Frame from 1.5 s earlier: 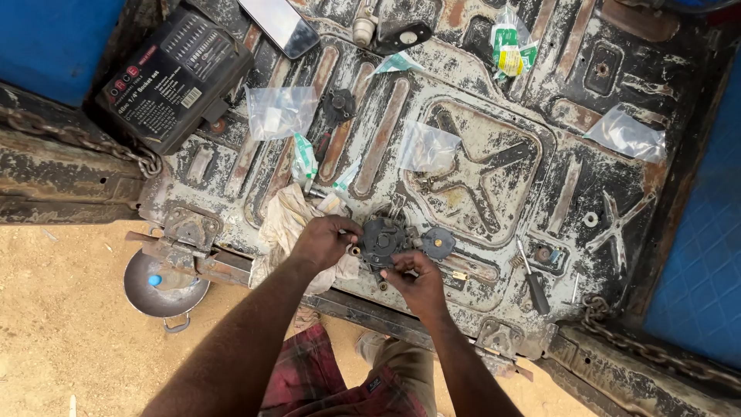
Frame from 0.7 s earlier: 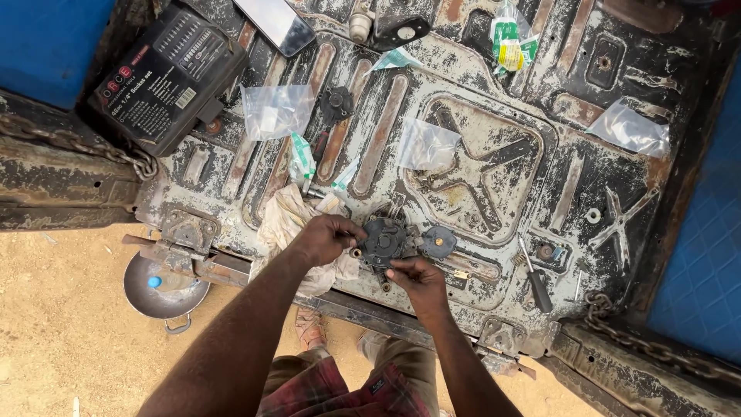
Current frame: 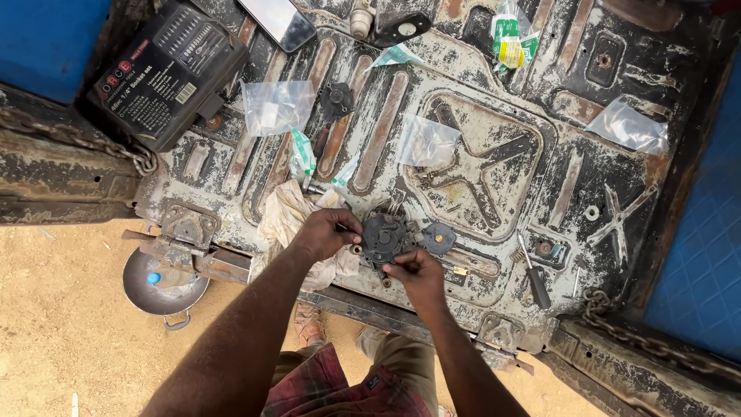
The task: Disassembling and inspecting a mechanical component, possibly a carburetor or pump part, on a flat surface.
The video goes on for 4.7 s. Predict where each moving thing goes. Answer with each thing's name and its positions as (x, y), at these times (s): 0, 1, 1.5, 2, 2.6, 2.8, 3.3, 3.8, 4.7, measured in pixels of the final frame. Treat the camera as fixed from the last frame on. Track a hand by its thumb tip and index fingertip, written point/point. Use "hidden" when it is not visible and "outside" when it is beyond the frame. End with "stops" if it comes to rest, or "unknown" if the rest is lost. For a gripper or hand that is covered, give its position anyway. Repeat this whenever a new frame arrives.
left hand: (358, 240)/(361, 235) (362, 238)/(366, 232) (360, 238)/(369, 228) (361, 237)/(368, 232) (356, 238)/(367, 233) (360, 239)/(366, 235) (361, 242)/(365, 235) (352, 235)/(360, 219) (369, 252)/(371, 238)
right hand: (387, 268)/(395, 264) (387, 266)/(400, 264) (391, 268)/(394, 261) (389, 265)/(401, 263) (389, 266)/(401, 264) (392, 269)/(396, 263) (392, 271)/(395, 265) (432, 204)/(435, 203) (427, 181)/(429, 175)

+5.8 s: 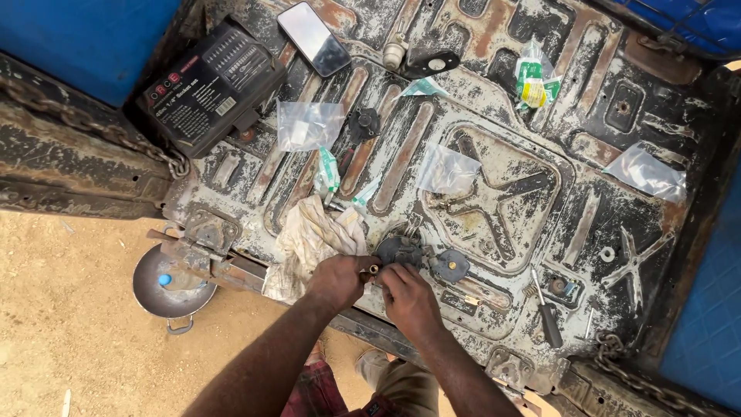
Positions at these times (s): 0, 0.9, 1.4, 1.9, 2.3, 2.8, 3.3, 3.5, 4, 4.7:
black round-topped carburetor: (399, 254) (399, 254) (399, 254) (396, 254) (398, 253) (398, 251) (398, 252) (399, 252) (397, 255) (402, 283)
left hand: (364, 276)/(377, 265) (363, 277)/(377, 265) (369, 277)/(377, 265) (356, 278)/(375, 265) (357, 277)/(376, 265) (357, 273)/(377, 264) (376, 284)/(375, 266) (377, 283)/(376, 266) (376, 288)/(375, 268) (388, 292)/(384, 282)
right hand: (384, 287)/(384, 280) (383, 285)/(387, 278) (378, 287)/(384, 280) (380, 288)/(382, 281) (376, 288)/(387, 281) (379, 287)/(383, 280) (381, 286)/(386, 281) (390, 288)/(383, 281) (392, 289)/(390, 278) (400, 319)/(404, 314)

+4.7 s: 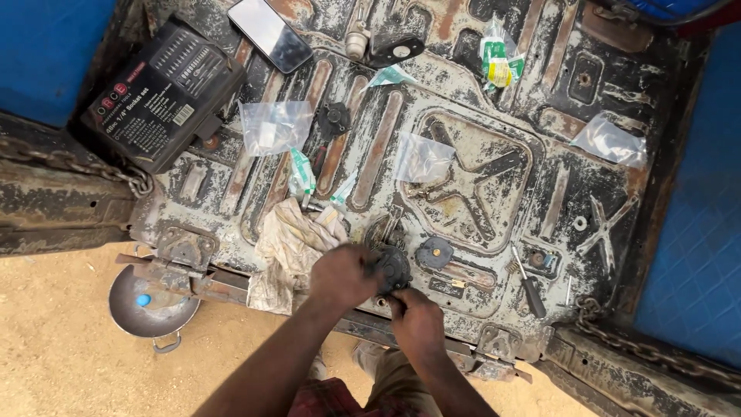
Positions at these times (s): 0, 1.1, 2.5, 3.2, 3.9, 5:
black round-topped carburetor: (390, 266) (383, 243) (388, 241) (387, 247) (395, 238) (397, 232)
metal ratchet wrench: (317, 207) (317, 207) (316, 192) (365, 189) (445, 245) (439, 263)
left hand: (378, 277)/(372, 267) (392, 251)/(360, 243) (327, 196)/(318, 213) (349, 202)/(361, 199) (404, 252)/(413, 233) (420, 247)/(417, 246)
right hand: (392, 301)/(395, 296) (407, 246)/(415, 247) (414, 240)/(422, 238) (437, 212)/(434, 187) (434, 261)/(426, 240) (433, 260)/(424, 238)

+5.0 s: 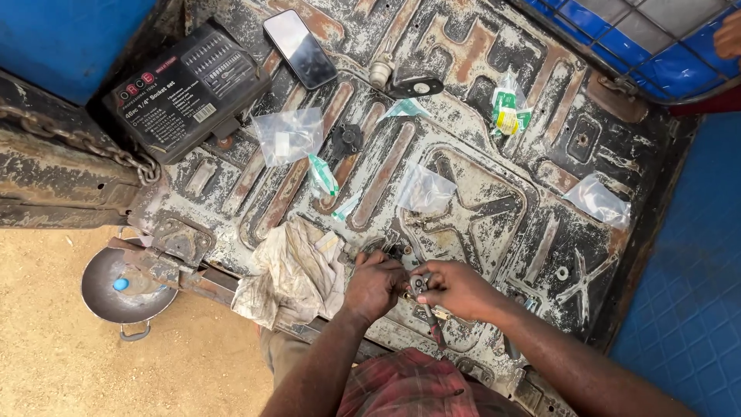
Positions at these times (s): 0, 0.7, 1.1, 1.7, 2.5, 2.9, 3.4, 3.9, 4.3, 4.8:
metal ratchet wrench: (428, 308) (425, 286) (421, 282) (429, 289) (415, 252) (420, 289) (419, 243) (413, 266) (417, 286) (399, 243)
right hand: (420, 301)/(413, 278) (437, 293)/(408, 275) (442, 289)/(404, 271) (415, 296)/(419, 283) (432, 289)/(416, 267) (414, 298)/(410, 273) (426, 294)/(412, 275) (419, 293)/(414, 275) (415, 288)/(409, 270) (426, 288)/(408, 276)

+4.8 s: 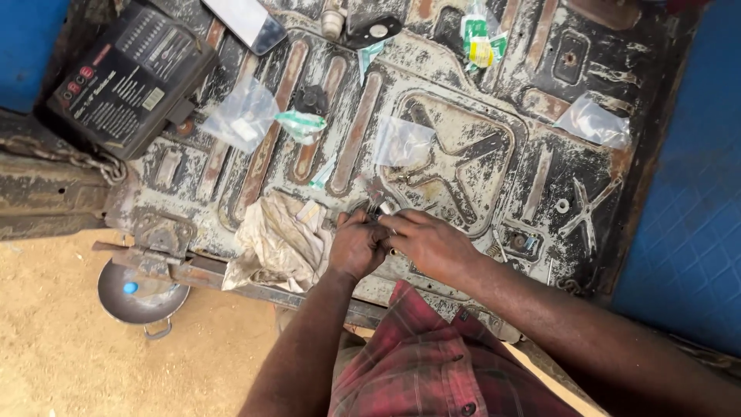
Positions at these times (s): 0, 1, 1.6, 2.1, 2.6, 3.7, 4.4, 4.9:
metal ratchet wrench: (380, 197) (399, 201) (400, 230) (396, 210) (401, 230) (401, 235) (392, 214) (400, 234)
right hand: (416, 240)/(396, 230) (417, 233)/(393, 213) (412, 233)/(393, 207) (411, 243)/(398, 227) (404, 244)/(401, 227) (413, 243)/(408, 224) (411, 241)/(398, 223) (405, 246)/(400, 230)

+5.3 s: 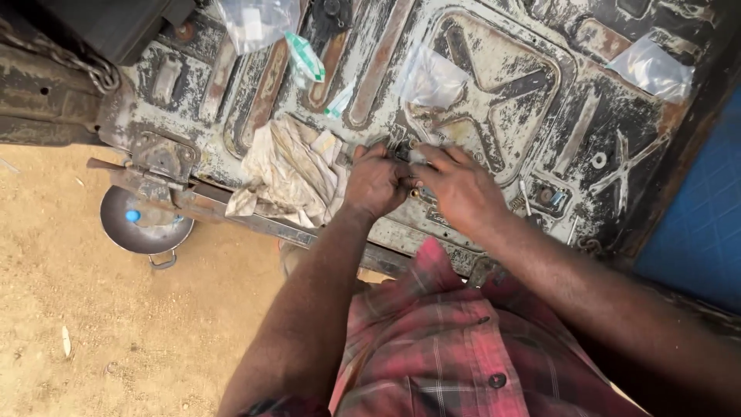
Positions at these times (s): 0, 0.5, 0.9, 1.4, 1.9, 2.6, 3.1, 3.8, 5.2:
metal ratchet wrench: (413, 141) (428, 170) (407, 120) (423, 169) (433, 164) (427, 167) (432, 164) (434, 172) (439, 166)
left hand: (410, 180)/(409, 179) (415, 178)/(416, 173) (410, 179)/(413, 175) (408, 180)/(408, 177) (411, 178)/(411, 173) (412, 177)/(412, 169) (407, 178)/(403, 174) (378, 213)/(390, 140) (391, 207)/(388, 137)
right hand: (441, 180)/(422, 159) (434, 181)/(429, 159) (442, 178)/(419, 160) (419, 182)/(422, 160) (429, 177)/(421, 150) (434, 186)/(425, 161) (444, 176)/(429, 153) (430, 180)/(432, 156) (443, 185)/(443, 172)

